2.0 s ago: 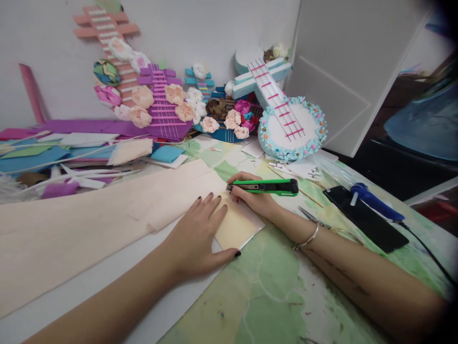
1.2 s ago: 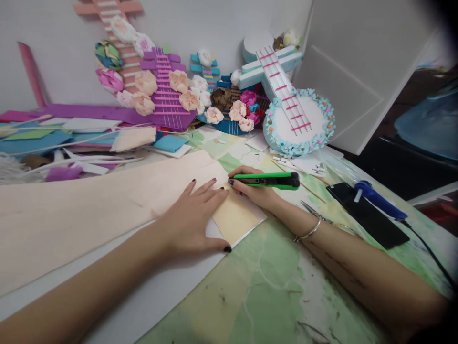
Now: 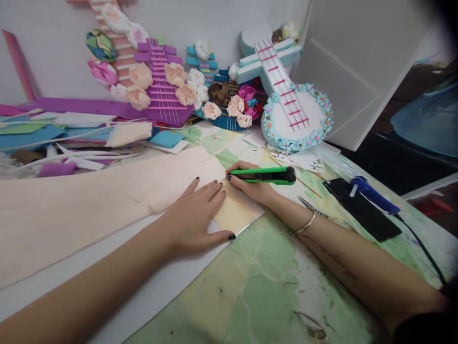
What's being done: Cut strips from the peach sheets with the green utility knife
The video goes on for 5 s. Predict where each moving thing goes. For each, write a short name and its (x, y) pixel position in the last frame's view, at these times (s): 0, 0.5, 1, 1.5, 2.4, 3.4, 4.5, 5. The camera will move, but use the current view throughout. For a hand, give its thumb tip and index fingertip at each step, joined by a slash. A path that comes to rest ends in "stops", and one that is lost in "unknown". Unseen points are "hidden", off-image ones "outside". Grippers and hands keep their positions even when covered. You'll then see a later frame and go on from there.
left hand: (235, 233)/(228, 196) (235, 233)/(229, 198) (233, 233)/(228, 198) (234, 233)/(228, 197) (234, 234)/(230, 191) (234, 234)/(230, 194) (242, 231)/(232, 197) (247, 230)/(230, 195)
right hand: (231, 178)/(227, 175) (233, 178)/(228, 176) (233, 178)/(229, 177) (233, 179)/(230, 177) (234, 181)/(231, 179) (236, 183)/(233, 181) (237, 185)/(236, 183) (239, 188)/(237, 186)

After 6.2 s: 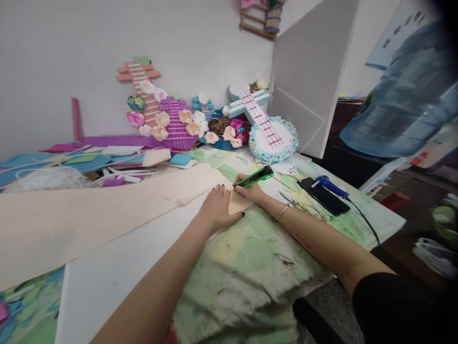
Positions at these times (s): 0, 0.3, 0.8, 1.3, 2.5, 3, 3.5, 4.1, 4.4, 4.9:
green utility knife: (254, 177) (255, 178) (257, 179) (259, 180) (261, 182) (263, 182) (264, 183) stops
right hand: (237, 189)/(236, 188) (238, 190)/(237, 188) (240, 191)/(239, 189) (241, 192)/(240, 190) (242, 194)/(241, 192) (244, 195)/(242, 193) (244, 196)/(243, 193) (245, 197)/(244, 195) stops

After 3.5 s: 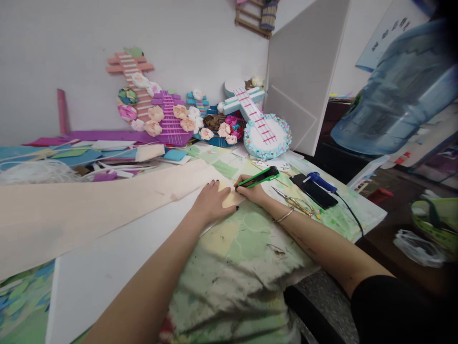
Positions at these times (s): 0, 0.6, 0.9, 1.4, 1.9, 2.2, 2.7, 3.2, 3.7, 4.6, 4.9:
green utility knife: (258, 178) (260, 179) (260, 179) (261, 178) (262, 178) (262, 180) (263, 181) (266, 181) (266, 181) (261, 162) (234, 152)
right hand: (239, 190)/(237, 188) (240, 191)/(238, 189) (241, 192)/(239, 190) (242, 192)/(240, 190) (242, 193)/(241, 191) (243, 194)/(242, 192) (244, 195)/(243, 193) (245, 196)/(245, 194) (246, 196)/(245, 195) (234, 158)/(233, 158) (214, 160)/(213, 159)

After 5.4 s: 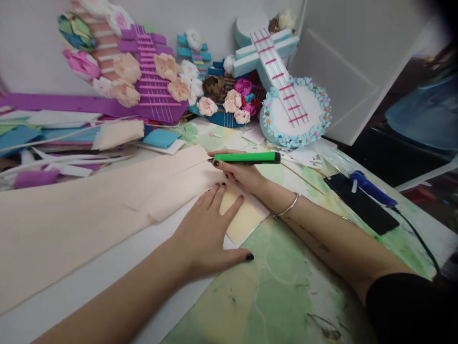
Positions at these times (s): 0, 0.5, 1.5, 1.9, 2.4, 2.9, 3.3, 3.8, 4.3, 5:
green utility knife: (245, 158) (248, 154) (233, 165) (233, 165) (232, 167) (232, 166) stops
left hand: (251, 255)/(242, 197) (244, 232)/(242, 197) (247, 233)/(243, 202) stops
right hand: (213, 161)/(210, 157) (218, 156)/(212, 164) (206, 180)/(217, 180) (206, 179)/(217, 180) (203, 181)/(216, 183) (205, 181)/(217, 182) (207, 180)/(218, 181) (208, 179)/(220, 180) stops

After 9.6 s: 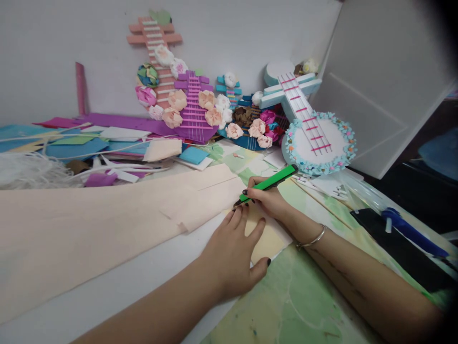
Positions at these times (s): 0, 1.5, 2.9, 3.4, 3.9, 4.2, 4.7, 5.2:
right hand: (244, 192)/(254, 197) (246, 191)/(255, 196) (249, 189)/(259, 194) stops

